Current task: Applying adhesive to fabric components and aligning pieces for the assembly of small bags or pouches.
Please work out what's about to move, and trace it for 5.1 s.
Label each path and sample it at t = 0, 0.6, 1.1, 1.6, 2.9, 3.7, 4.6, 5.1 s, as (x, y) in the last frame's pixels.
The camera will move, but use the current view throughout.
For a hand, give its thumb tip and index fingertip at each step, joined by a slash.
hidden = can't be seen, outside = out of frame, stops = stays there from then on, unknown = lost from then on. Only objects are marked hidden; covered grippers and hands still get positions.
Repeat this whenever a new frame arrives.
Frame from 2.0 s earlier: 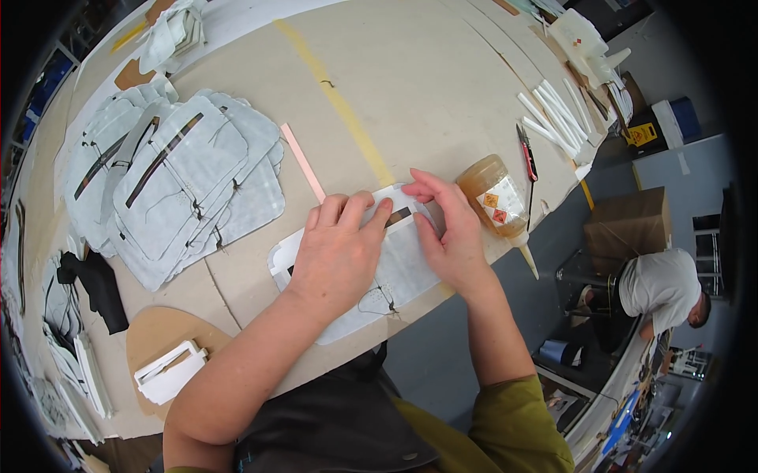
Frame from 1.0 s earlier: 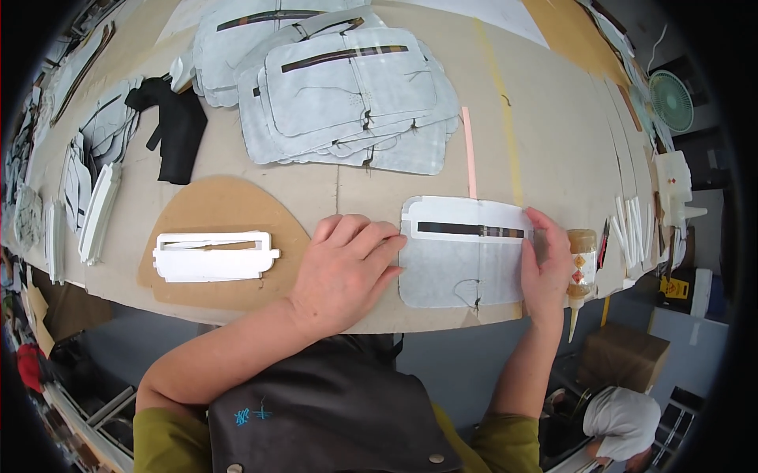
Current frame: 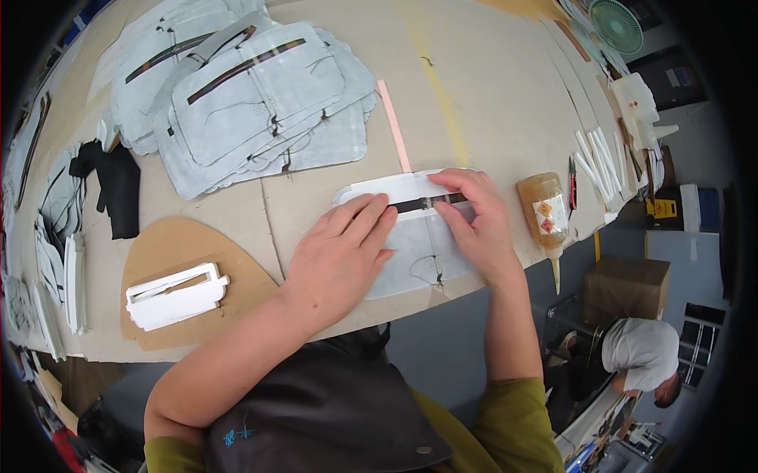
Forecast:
gray fabric panel with white slotted frame: (412, 234) (417, 232) (416, 232) (421, 231) (413, 258) (410, 257) (409, 258) (402, 258)
left hand: (384, 255)/(391, 215) (381, 264)/(388, 219) (401, 267)/(412, 232) (394, 263)/(410, 234) (407, 285)/(409, 235) (407, 286)/(411, 235) (402, 284)/(425, 250) (386, 280)/(405, 241)
right hand: (444, 206)/(438, 181) (474, 193)/(472, 175) (430, 210)/(431, 198) (456, 184)/(456, 172) (422, 212)/(425, 203) (435, 213)/(438, 205) (478, 253)/(480, 212) (470, 255)/(466, 220)

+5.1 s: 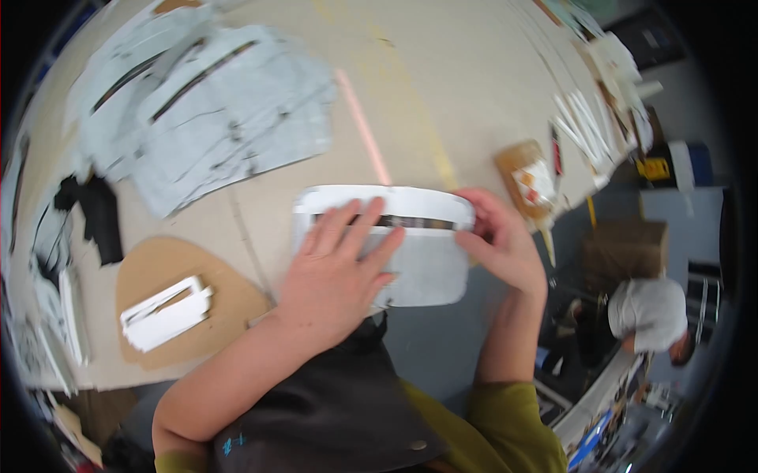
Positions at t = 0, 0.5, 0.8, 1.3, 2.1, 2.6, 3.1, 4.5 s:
gray fabric panel with white slotted frame: (388, 248) (395, 245) (405, 233) (486, 77) (470, 74) stops
gray fabric panel with dark slit: (218, 101) (218, 101) (218, 101) (218, 101) (236, 92) (392, 212) (391, 217) (400, 211)
left hand: (375, 272)/(390, 231) (331, 282)/(323, 237) (336, 274)/(329, 227) (258, 148)/(250, 108) (246, 116)/(247, 103) (401, 278)/(410, 250) (374, 258)/(373, 207) (376, 273)/(362, 208)
right hand: (460, 237)/(453, 201) (466, 226)/(466, 198) (474, 212)/(476, 185) (537, 63)/(544, 49) (329, 72)/(331, 67) (430, 162)/(424, 133) (424, 183)/(409, 163) (427, 183)/(430, 164)

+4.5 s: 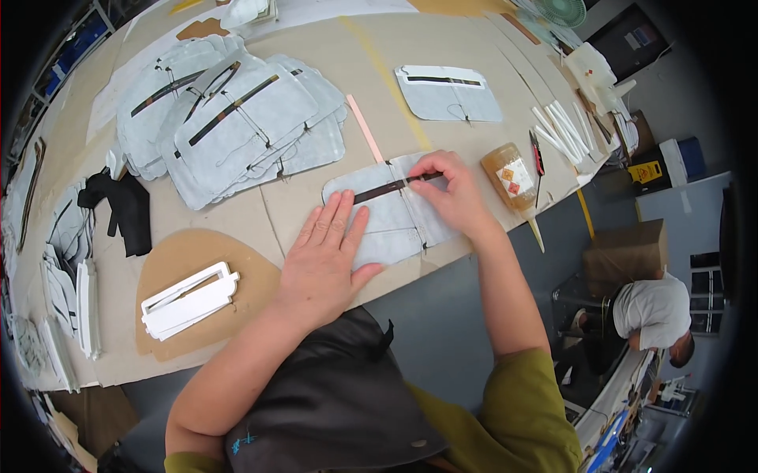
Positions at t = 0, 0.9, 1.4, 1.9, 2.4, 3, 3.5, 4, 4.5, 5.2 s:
left hand: (377, 266)/(361, 209) (233, 371)/(232, 361) (210, 383)/(218, 383) (242, 358)/(247, 358) (171, 387)/(170, 387) (194, 332)/(152, 291) (189, 326)/(150, 288) (191, 327)/(150, 287) (182, 330)/(141, 291) (196, 335)/(160, 297)
right hand: (415, 188)/(416, 172) (374, 347)/(372, 348) (368, 341)/(366, 340) (396, 318)/(392, 315) (451, 284)/(445, 275) (472, 182)/(472, 143) (275, 257)/(265, 227) (240, 305)/(203, 265) (241, 297)/(209, 263) (235, 300)/(202, 262)

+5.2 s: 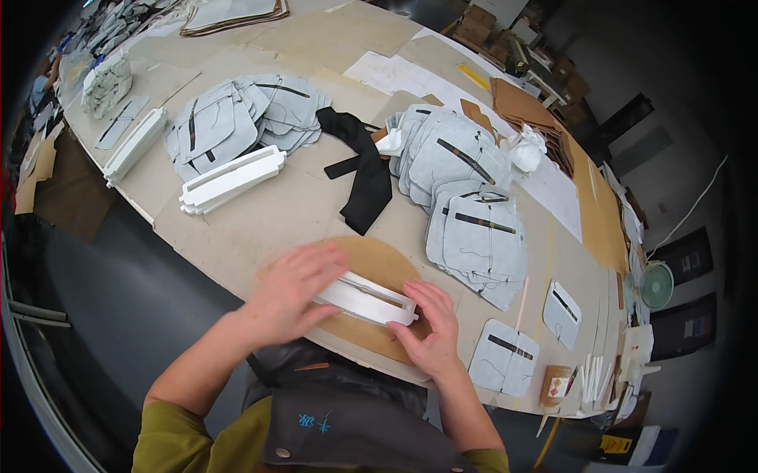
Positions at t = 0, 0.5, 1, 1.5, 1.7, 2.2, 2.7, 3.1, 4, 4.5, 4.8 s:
amber glue squeeze bottle: (554, 387) (554, 387) (554, 387) (545, 382) (548, 377) (543, 362) stops
red and black thread snips on a cord: (572, 381) (572, 381) (572, 381) (572, 381) (572, 381) (572, 382) (565, 382) (579, 396) (534, 433) (511, 424) (535, 426)
left hand: (333, 316)/(350, 269) (356, 326)/(366, 280) (352, 317)/(355, 316) (329, 299)/(333, 293) (332, 298)/(337, 293) (327, 297)/(330, 292) (323, 292)/(328, 287) stops
right hand: (391, 327)/(406, 287) (470, 327)/(484, 296) (563, 377)/(565, 373) (525, 393)/(544, 376) (534, 380)/(544, 373) (572, 369)/(571, 375) (559, 379)/(560, 386) (578, 394)/(574, 396) (531, 429)/(523, 439) (513, 422)/(505, 418) (539, 427)/(533, 419)

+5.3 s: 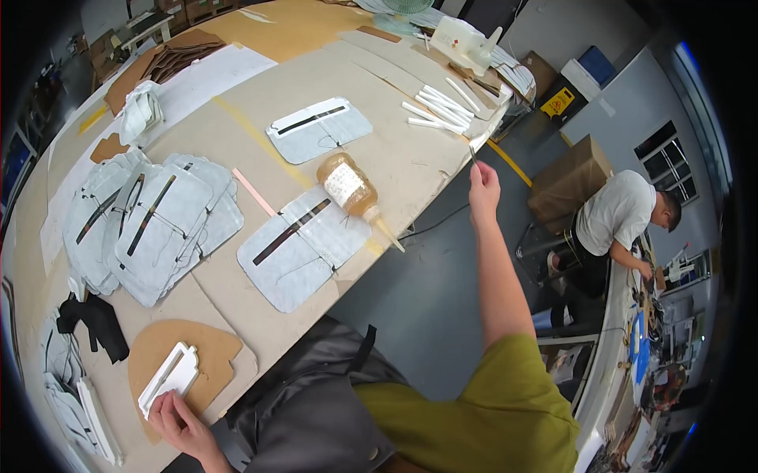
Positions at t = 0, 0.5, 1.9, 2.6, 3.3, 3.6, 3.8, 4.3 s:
amber glue squeeze bottle: (348, 187) (348, 187) (348, 183) (124, 261) (85, 358) (81, 357) (56, 322) (68, 331)
red and black thread snips on a cord: (476, 163) (463, 175) hidden hidden hidden hidden hidden hidden
left hand: (174, 399)/(170, 393) (175, 400)/(171, 393) (175, 402)/(172, 396) (188, 413)/(176, 407) (202, 404)/(182, 397) stops
right hand: (472, 168)/(475, 165) (461, 174)/(465, 171) (350, 184)/(367, 168) (146, 235)/(138, 210) (93, 362)/(88, 337) (89, 351)/(87, 334) (56, 298)/(58, 296) (62, 316)/(69, 299)

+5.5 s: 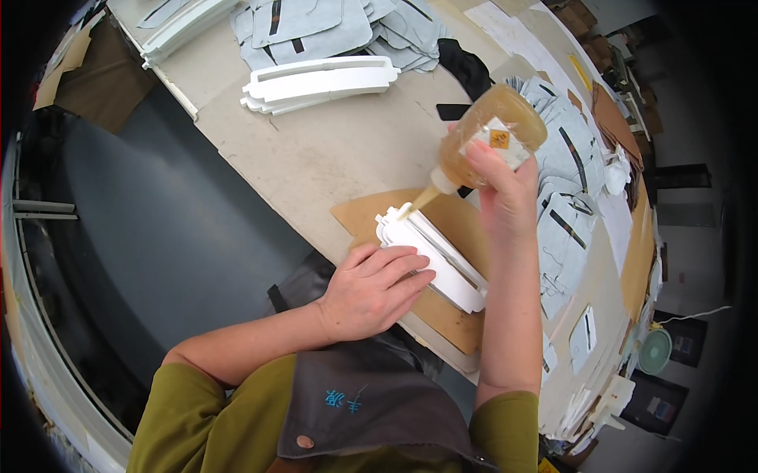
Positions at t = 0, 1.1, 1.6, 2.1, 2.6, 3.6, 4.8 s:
amber glue squeeze bottle: (491, 138) (484, 130) (500, 164) (504, 176) (526, 215) (524, 197) (543, 193)
left hand: (414, 292)/(429, 277) (407, 292)/(428, 275) (402, 290)/(426, 275) (397, 286)/(421, 274) (394, 284)/(420, 272) (381, 261)/(404, 249) (377, 256)/(401, 248)
right hand: (476, 150)/(478, 117) (470, 144)/(479, 113) (492, 177)/(494, 141) (498, 188)/(499, 152) (523, 233)/(523, 188) (487, 211)/(522, 158) (516, 208)/(532, 174)

